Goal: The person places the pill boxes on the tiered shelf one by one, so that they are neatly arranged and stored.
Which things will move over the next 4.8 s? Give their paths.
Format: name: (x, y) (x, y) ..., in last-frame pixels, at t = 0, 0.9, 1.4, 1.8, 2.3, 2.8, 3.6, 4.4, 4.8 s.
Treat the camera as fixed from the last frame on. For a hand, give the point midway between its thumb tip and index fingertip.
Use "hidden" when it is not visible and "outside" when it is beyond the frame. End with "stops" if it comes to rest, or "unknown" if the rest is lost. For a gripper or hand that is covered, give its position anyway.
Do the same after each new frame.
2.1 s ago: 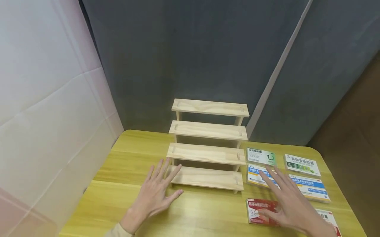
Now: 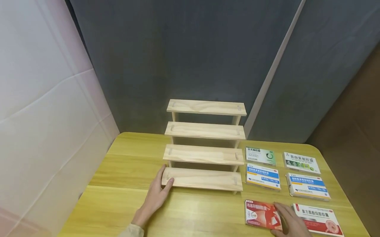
small red pill box: (263, 215) (268, 205) (264, 192) (262, 181) (256, 170) (251, 159) (237, 144) (220, 132) (212, 127)
right hand: (261, 216) (267, 207) (266, 198) (264, 189) (258, 178) (254, 166) (242, 149) (225, 135) (216, 130)

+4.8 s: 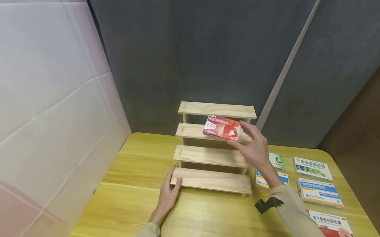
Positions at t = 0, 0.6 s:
small red pill box: (222, 128) (210, 121)
right hand: (226, 131) (214, 124)

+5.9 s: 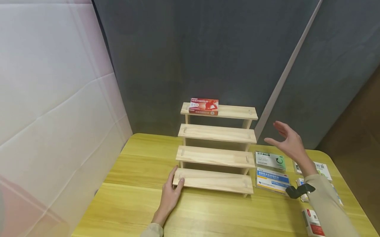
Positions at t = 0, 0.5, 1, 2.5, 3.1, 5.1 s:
right hand: (261, 131) (268, 140) (276, 150) (305, 185) (319, 206) (330, 226)

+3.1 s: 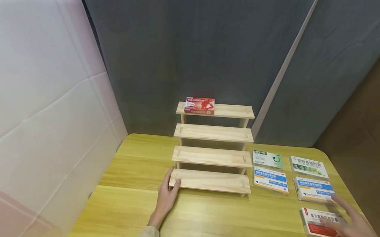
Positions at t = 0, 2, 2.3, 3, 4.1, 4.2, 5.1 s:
long white and red pill box: (325, 223) (315, 220) (315, 215) (315, 198) (295, 181) (294, 179) (288, 161)
right hand: (316, 205) (328, 225) unknown

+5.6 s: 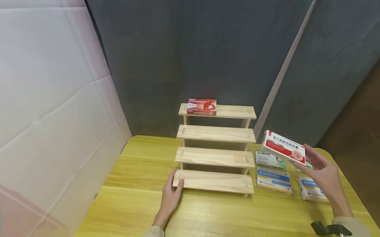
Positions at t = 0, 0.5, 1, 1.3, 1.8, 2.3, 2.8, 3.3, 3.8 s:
long white and red pill box: (284, 148) (279, 139) (277, 131) (272, 127) (266, 121) (257, 116) (246, 109) (239, 107) hidden
right hand: (291, 154) (286, 146) (283, 139) (279, 134) (273, 126) (264, 119) (252, 111) (244, 108) unknown

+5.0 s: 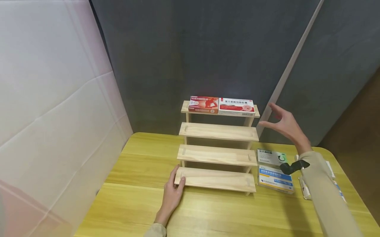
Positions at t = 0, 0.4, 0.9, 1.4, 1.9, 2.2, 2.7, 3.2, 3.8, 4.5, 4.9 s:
right hand: (256, 113) (265, 122) (267, 135) (271, 146) (277, 157) (275, 164) (274, 174) (273, 179) (274, 183) (277, 182) (285, 181)

